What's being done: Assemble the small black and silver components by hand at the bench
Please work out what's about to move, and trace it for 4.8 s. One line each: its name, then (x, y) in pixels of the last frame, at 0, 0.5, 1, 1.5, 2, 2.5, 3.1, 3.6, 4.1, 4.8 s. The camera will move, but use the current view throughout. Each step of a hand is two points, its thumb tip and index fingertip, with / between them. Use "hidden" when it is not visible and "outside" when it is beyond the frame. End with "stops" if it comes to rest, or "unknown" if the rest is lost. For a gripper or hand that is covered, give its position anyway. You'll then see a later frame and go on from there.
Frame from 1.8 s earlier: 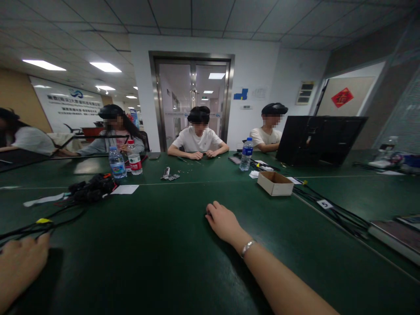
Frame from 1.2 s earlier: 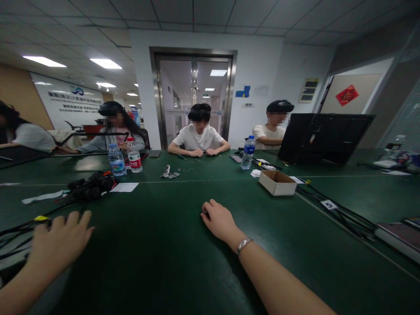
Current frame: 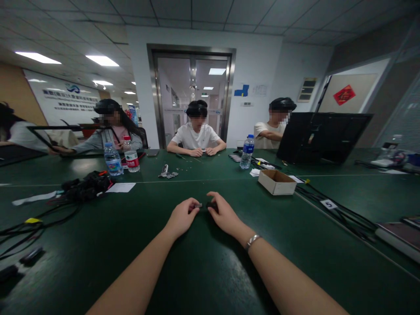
right hand: (211, 209)/(207, 197) (209, 212)/(206, 203) (208, 213)/(206, 206) (207, 213)/(205, 206) stops

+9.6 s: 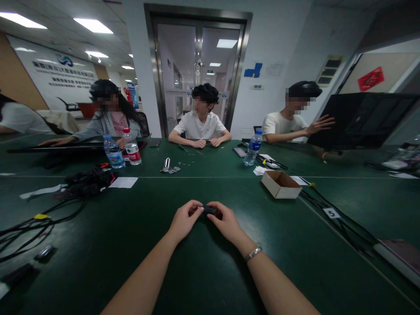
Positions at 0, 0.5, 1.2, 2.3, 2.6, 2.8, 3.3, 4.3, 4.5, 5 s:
left hand: (202, 210)/(203, 208) (201, 210)/(200, 202) (200, 211)/(202, 207) (200, 208)/(201, 210) (201, 211)/(202, 208) (200, 206)/(200, 210) (200, 210)/(202, 209) (200, 209)/(201, 209) (199, 206)/(198, 218) (201, 208)/(199, 217)

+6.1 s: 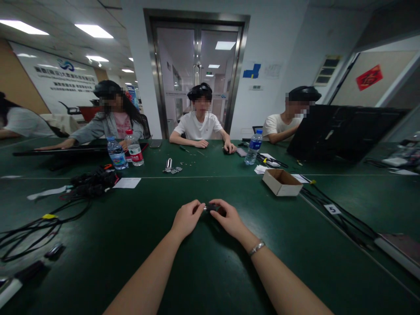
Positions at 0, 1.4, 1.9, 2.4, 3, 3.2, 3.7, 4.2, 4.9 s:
black plastic body with metal tip: (215, 207) (217, 212) (219, 216) (277, 217) (345, 237) (347, 239) (351, 243) stops
small silver metal cap: (205, 207) (211, 208) (213, 213) (274, 212) (337, 231) (338, 230) stops
black plastic body with metal tip: (30, 271) (30, 271) hidden hidden hidden hidden (193, 201) (206, 205) (207, 204)
small silver metal cap: (54, 251) hidden hidden (112, 224) (205, 211) (204, 205) (192, 191) (196, 195) (201, 197)
right hand: (212, 212)/(209, 204) (211, 210)/(210, 212) (212, 216)/(213, 214) (274, 213)/(274, 221) (336, 230)/(342, 237) (308, 222)/(317, 212) (190, 208)/(192, 204) (201, 208)/(201, 204) (203, 207)/(202, 203)

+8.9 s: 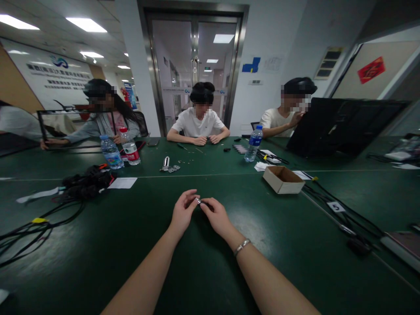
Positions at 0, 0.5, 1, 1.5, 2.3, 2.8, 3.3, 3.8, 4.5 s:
left hand: (198, 200)/(196, 191) (198, 199)/(194, 193) (197, 200)/(194, 192) (197, 199)/(193, 192) (199, 200)/(197, 195) (197, 201)/(198, 196) (196, 201)/(198, 196) (198, 200)/(196, 194) (196, 192)/(201, 187)

